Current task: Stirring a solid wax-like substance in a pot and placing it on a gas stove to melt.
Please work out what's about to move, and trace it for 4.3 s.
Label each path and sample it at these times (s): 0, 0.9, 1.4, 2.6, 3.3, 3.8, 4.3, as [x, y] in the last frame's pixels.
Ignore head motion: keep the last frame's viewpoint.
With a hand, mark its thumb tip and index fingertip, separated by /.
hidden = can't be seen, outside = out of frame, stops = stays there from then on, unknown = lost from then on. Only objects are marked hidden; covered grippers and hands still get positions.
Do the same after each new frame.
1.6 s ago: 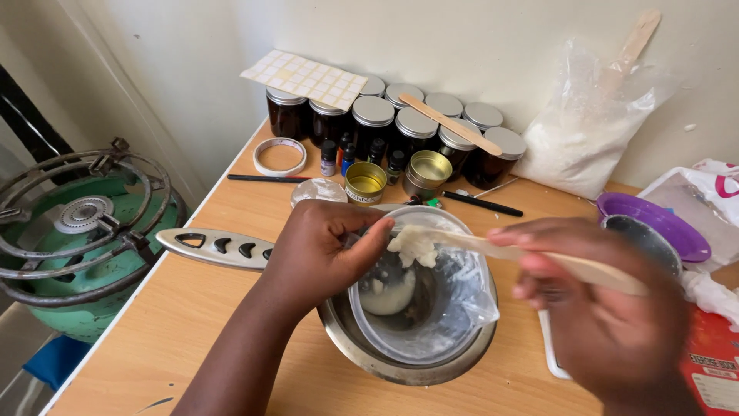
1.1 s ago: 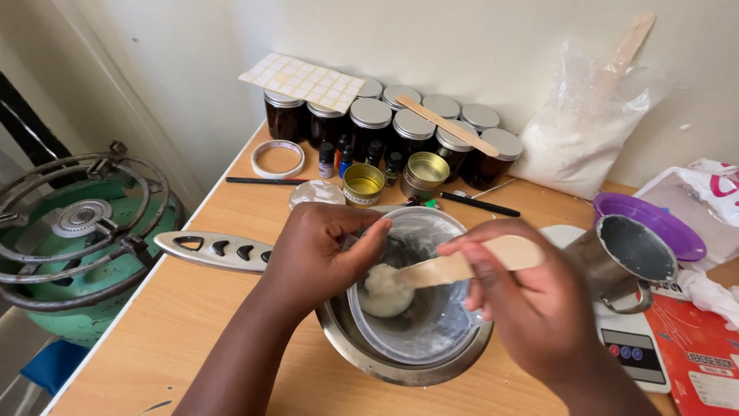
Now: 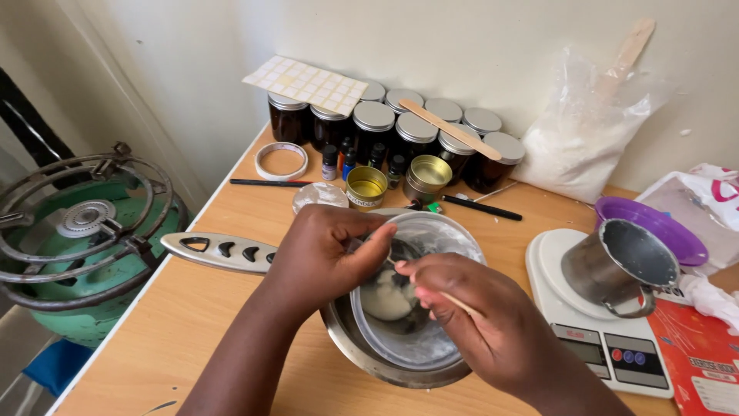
wooden stirring stick: [445, 296] [430, 309] [447, 274] [438, 289] [460, 291] [459, 273] [460, 258]
right hand: [432, 298]/[414, 292] [417, 318]/[394, 307] [446, 271]/[435, 258] [451, 273]/[442, 281] [478, 278]/[472, 277] [470, 256]/[461, 262] [480, 251]/[475, 246]

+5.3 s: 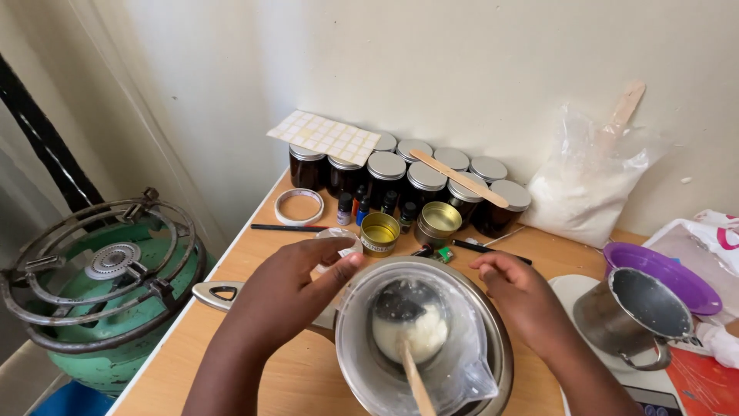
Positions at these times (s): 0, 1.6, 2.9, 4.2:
green lighter: [443, 254] outside [135, 238] [133, 239]
left hand: [360, 254]/[362, 255] [41, 296]/[74, 289] [86, 336]/[74, 349] [81, 339]/[76, 346]
right hand: [485, 269]/[470, 271] [91, 388]/[102, 383] [113, 229]/[146, 252] [122, 233]/[144, 251]

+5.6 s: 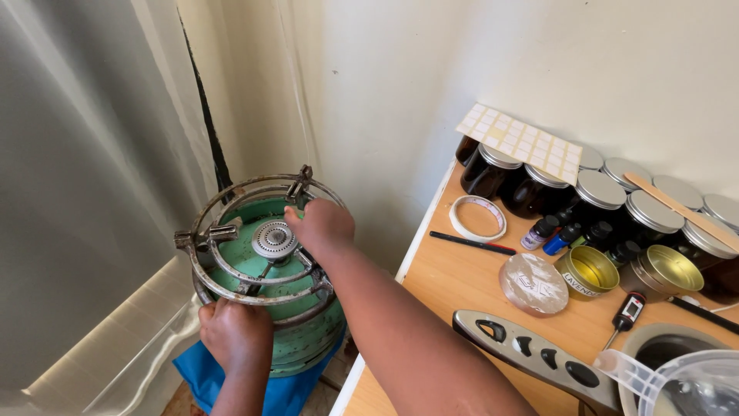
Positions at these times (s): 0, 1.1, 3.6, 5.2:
steel saucepan with long handle: [681, 370] [681, 370] [681, 370] [671, 408]
green lighter: [297, 213] [352, 194] outside hidden
left hand: [246, 310]/[242, 315] [244, 311]/[243, 314] [248, 300]/[243, 309] [572, 357]/[531, 321]
right hand: [288, 209]/[311, 231] [364, 191]/[338, 205] outside unknown

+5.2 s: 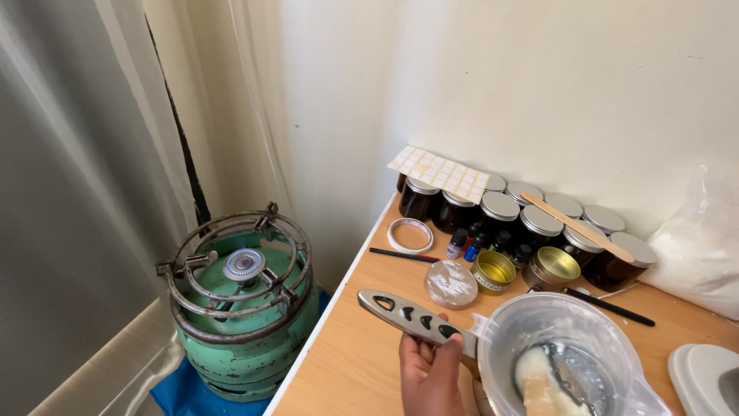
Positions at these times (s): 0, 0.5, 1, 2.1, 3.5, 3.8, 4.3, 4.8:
wooden stirring stick: [538, 395] [434, 367] [257, 283] [207, 253] [216, 243] [215, 246] [207, 247] [210, 250]
clear plastic measuring jug: [562, 361] [457, 306] [268, 239] [212, 221] stops
steel saucepan with long handle: [552, 381] [482, 352] [306, 270] [242, 242] [246, 236] [242, 240] [237, 234] [238, 235]
left hand: [457, 339]/[434, 316] [331, 311]/[311, 291] [155, 290]/[151, 266] [113, 278]/[114, 265] [121, 266]/[114, 248] [118, 271]/[109, 255] [115, 266]/[113, 248] [121, 264]/[119, 247]

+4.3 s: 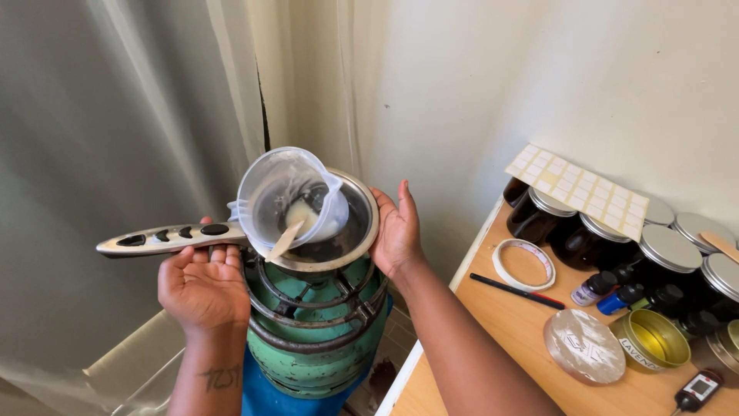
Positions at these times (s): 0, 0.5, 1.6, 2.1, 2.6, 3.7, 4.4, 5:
wooden stirring stick: [285, 240] [288, 244] [291, 245] [281, 240] [280, 240] [280, 226] [359, 203] [371, 202]
clear plastic measuring jug: [291, 201] [295, 205] [295, 205] [296, 202] [295, 202] [298, 193] [320, 189] [342, 198]
left hand: [188, 252]/[189, 228] [195, 250]/[195, 228] [184, 230]/[189, 237] [181, 226]/[173, 234] [179, 244]/[137, 261] [236, 195]/[241, 187] [264, 186]/[267, 171] [314, 252]/[305, 229]
right hand: [408, 183]/[362, 190] [409, 181]/[361, 189] [398, 188]/[372, 190] [400, 187]/[378, 188] [389, 198]/[394, 183] [377, 209]/[389, 183] [389, 210]/[396, 190] [376, 207]/[399, 181]

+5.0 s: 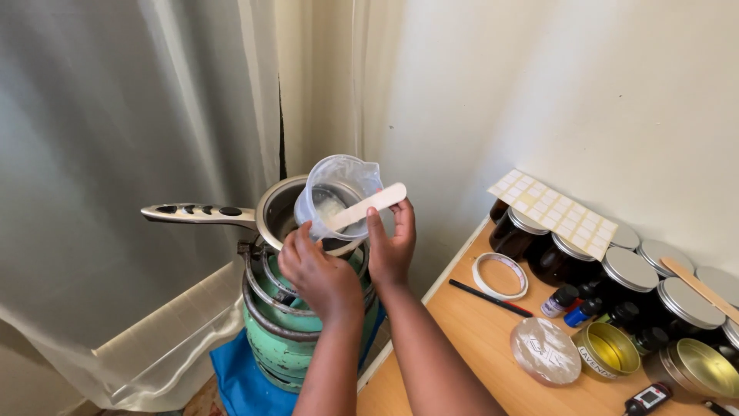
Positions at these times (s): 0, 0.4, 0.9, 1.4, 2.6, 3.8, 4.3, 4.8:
wooden stirring stick: [367, 207] [356, 218] [348, 216] [363, 217] [348, 188] [390, 195] [398, 191] [382, 145]
left hand: [314, 245]/[308, 225] [289, 230]/[283, 200] [287, 236]/[281, 201] [287, 234]/[274, 195] [288, 224]/[292, 191] [286, 232]/[284, 196] [290, 232]/[287, 193] [287, 229]/[292, 189]
right hand: [370, 210]/[392, 190] [372, 209]/[366, 200] [358, 212]/[356, 203] [374, 206]/[375, 196] [341, 187]/[338, 187] [432, 182]/[428, 178] [432, 165]/[427, 163] [400, 105]/[393, 108]

